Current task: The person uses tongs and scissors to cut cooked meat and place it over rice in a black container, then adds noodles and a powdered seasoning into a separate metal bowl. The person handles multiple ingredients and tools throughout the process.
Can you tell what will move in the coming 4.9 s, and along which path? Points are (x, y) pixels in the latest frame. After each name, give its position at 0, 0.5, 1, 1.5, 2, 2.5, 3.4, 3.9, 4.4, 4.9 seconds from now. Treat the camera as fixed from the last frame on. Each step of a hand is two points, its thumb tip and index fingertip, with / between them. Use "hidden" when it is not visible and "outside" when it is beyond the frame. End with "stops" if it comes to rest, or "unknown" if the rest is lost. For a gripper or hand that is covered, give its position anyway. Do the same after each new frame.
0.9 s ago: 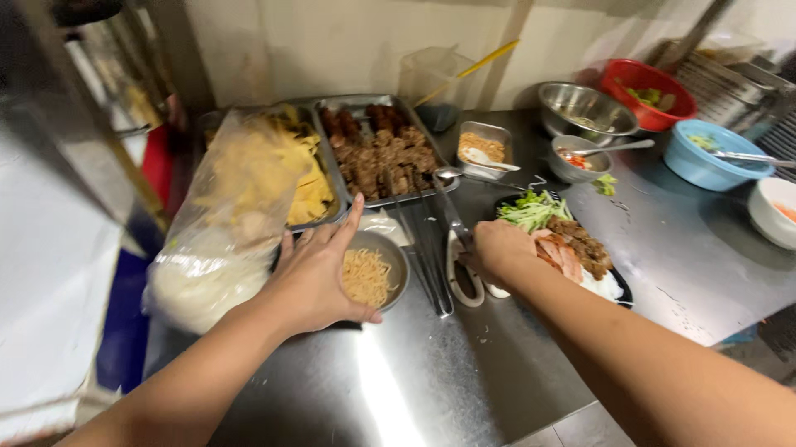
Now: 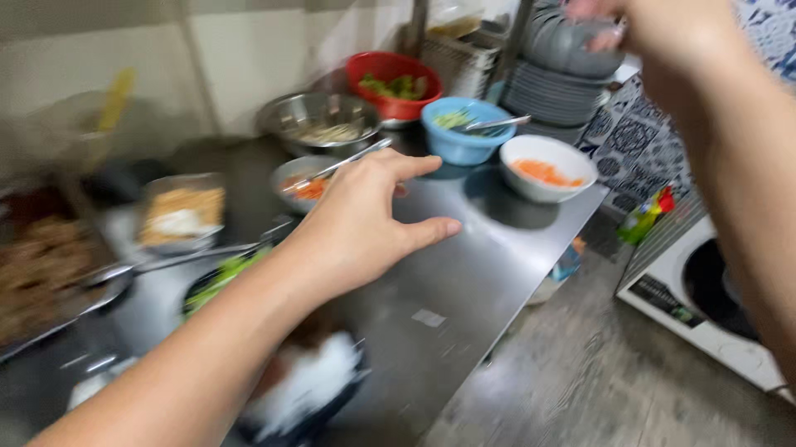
small clear plastic bag: hidden hidden hidden (503, 62) (129, 248) outside outside outside outside outside
metal tongs: outside outside outside outside outside outside outside outside outside (4, 360)
left hand: (448, 233)/(430, 164) (538, 161)/(508, 125) (560, 0)/(536, 17) (507, 35)/(483, 41) outside unknown

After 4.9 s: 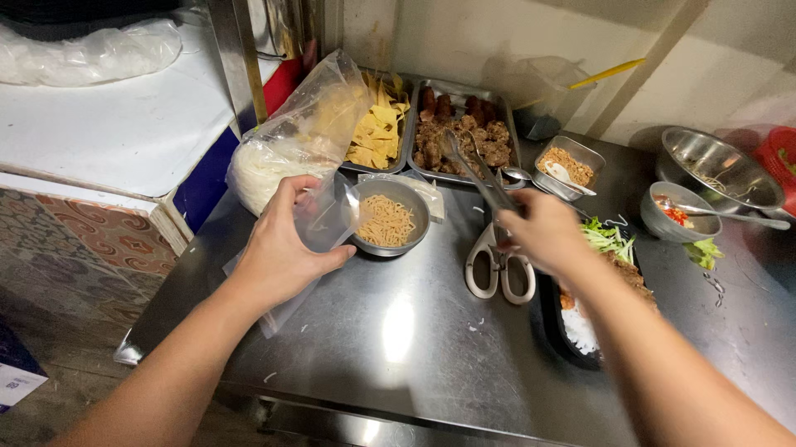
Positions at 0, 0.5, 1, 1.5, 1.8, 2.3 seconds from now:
small clear plastic bag: (308, 242) (297, 237) (300, 226) (289, 223) (291, 222) (305, 223)
metal tongs: (483, 181) (435, 234) (434, 226) (453, 208) (463, 187) (439, 190)
left hand: (350, 254)/(314, 184) (334, 252)/(312, 177) (340, 244)/(331, 173) (329, 241)/(322, 169) (338, 237)/(329, 171) (351, 245)/(350, 189)
right hand: (500, 215)/(511, 196) (454, 259)/(449, 221) (469, 245)/(471, 237) (486, 226)/(485, 213) (513, 206)/(508, 189) (488, 192)/(473, 176)

